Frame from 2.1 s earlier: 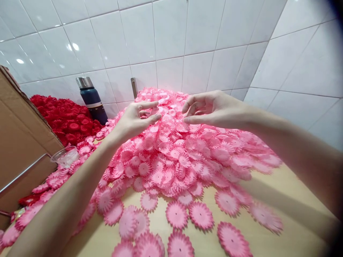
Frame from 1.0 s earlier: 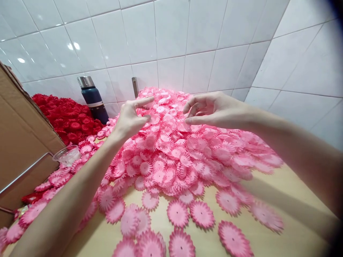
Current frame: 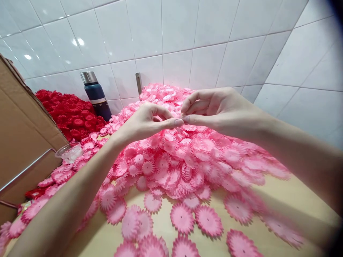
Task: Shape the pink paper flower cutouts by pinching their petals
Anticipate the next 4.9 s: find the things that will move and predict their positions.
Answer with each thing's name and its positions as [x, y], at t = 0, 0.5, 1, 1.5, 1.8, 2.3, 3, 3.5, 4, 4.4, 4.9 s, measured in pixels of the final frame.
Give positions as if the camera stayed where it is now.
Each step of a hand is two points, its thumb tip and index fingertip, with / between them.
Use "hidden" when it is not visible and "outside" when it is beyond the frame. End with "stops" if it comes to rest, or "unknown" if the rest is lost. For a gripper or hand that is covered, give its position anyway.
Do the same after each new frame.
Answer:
small pink paper flower cutout: [181, 119] [182, 118] [183, 119] [180, 117] [178, 119] [180, 123] [182, 122] [185, 121] [186, 128] [201, 105] [185, 122]
left hand: [186, 125]/[178, 131] [182, 120]/[180, 128] [195, 128]/[180, 129] [192, 122]/[179, 131] [192, 126]/[175, 134] [198, 119]/[177, 138] [195, 120]/[172, 136] [195, 129]/[170, 136] [197, 139]/[170, 137] [193, 136]/[178, 137] [193, 130]/[185, 117]
right hand: [182, 122]/[183, 117] [187, 121]/[187, 113] [186, 118]/[182, 115] [186, 126]/[185, 118] [182, 127]/[182, 119] [186, 131]/[180, 119] [184, 131]/[183, 123] [188, 126]/[186, 119] [189, 135]/[185, 127] [201, 110]/[198, 107] [186, 133]/[182, 123]

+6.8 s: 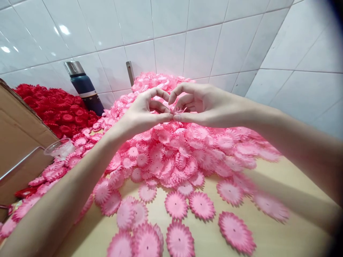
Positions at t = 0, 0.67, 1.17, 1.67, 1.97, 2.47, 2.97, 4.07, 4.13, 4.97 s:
small pink paper flower cutout: [173, 111] [174, 108] [174, 111] [168, 103] [171, 105] hidden hidden hidden hidden hidden
left hand: [177, 119]/[172, 104] [175, 116]/[171, 97] [175, 112]/[170, 96] [175, 108]/[161, 95] [173, 108]/[162, 94] [137, 91]/[136, 84] [143, 106]/[135, 107] [156, 121]/[159, 106] [159, 121]/[161, 106] [140, 106]/[130, 114]

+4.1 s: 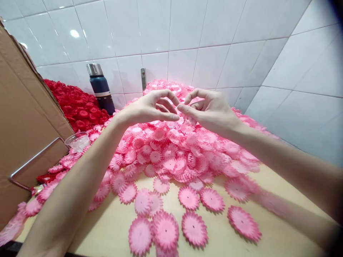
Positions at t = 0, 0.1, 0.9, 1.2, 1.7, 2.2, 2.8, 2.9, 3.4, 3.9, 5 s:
stack of pink paper flower cutouts: [165, 230] [165, 230] [165, 230] [164, 232] [176, 149] [229, 135] [215, 129] [214, 118] [193, 110] [191, 118] [193, 116]
left hand: [179, 120]/[180, 109] [182, 120]/[182, 109] [161, 107]/[151, 113] [160, 108]/[155, 110] [162, 108]/[156, 112] [212, 124]/[204, 126] [223, 129]/[213, 120] [218, 122]/[209, 114] [196, 115]/[192, 105] [193, 124]/[192, 115] [196, 126]/[195, 113]
right hand: [175, 112]/[183, 108] [175, 110]/[185, 105] [175, 219]/[178, 208] [166, 230]/[164, 236] [168, 157]/[174, 154] [220, 142]/[222, 131] [222, 135]/[227, 132] [215, 128]/[219, 114] [194, 114]/[192, 109] [190, 120]/[194, 116] [190, 114]/[195, 114]

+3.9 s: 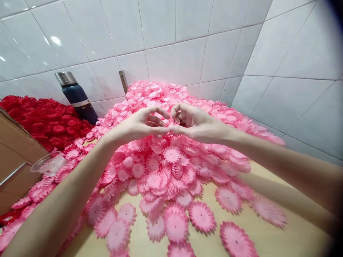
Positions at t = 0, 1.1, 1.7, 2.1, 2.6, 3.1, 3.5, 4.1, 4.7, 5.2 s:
stack of pink paper flower cutouts: [170, 124] [170, 122] [173, 136] [171, 134] [170, 130] [162, 125] [164, 127] [165, 129] [161, 136] [161, 130]
left hand: [171, 132]/[170, 121] [174, 134]/[172, 119] [147, 118]/[150, 109] [160, 120]/[155, 125] [159, 123]/[151, 114] [161, 129]/[156, 124] [159, 132]/[158, 123] [166, 137]/[162, 125] [146, 126]/[143, 120] [161, 145]/[161, 129]
right hand: [168, 127]/[171, 122] [163, 122]/[172, 120] [164, 149]/[168, 140] [167, 142]/[166, 138] [166, 138]/[164, 131] [160, 134]/[166, 128] [161, 140]/[158, 122] [156, 129]/[162, 123] [157, 145]/[155, 140] [154, 135]/[158, 130]

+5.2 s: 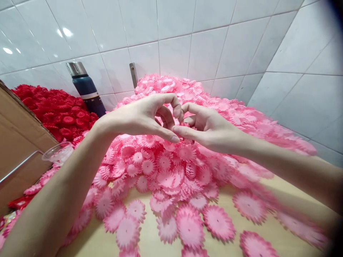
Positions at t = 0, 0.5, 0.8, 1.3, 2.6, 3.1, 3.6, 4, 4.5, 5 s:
stack of pink paper flower cutouts: [179, 124] [181, 122] [177, 133] [180, 121] [179, 126] [181, 119] [177, 118] [173, 122] stops
left hand: [179, 141]/[179, 123] [167, 118]/[168, 109] [158, 124]/[156, 117] [188, 141]/[173, 125] [165, 120]/[160, 116] [181, 136]/[180, 119] [176, 130]/[175, 113] [168, 129]/[169, 114] [161, 120]/[160, 109] [169, 128]/[170, 118]
right hand: [171, 130]/[175, 125] [175, 133]/[178, 119] [174, 144]/[174, 137] [169, 132]/[182, 121] [171, 142]/[185, 128] [173, 128]/[184, 121] [175, 132]/[182, 123] [177, 131]/[175, 118] [183, 129]/[182, 114] [180, 131]/[181, 118]

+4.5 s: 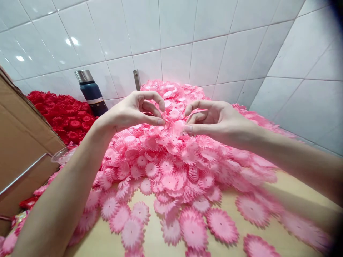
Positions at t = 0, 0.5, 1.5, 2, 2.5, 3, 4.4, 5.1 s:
stack of pink paper flower cutouts: [176, 127] [175, 127] [195, 128] [176, 128] [179, 128] [176, 126] [189, 137] [177, 128]
left hand: [164, 125]/[163, 114] [171, 132]/[173, 123] [162, 125]/[160, 116] [172, 134]/[175, 127] [176, 134]/[177, 128] [172, 134]/[172, 125] [145, 108]/[149, 109] [152, 119]/[150, 109]
right hand: [185, 134]/[184, 120] [182, 135]/[182, 123] [193, 134]/[195, 124] [182, 137]/[184, 126] [182, 134]/[184, 126] [180, 135]/[188, 126] [189, 138]/[184, 145] [174, 137]/[183, 129]

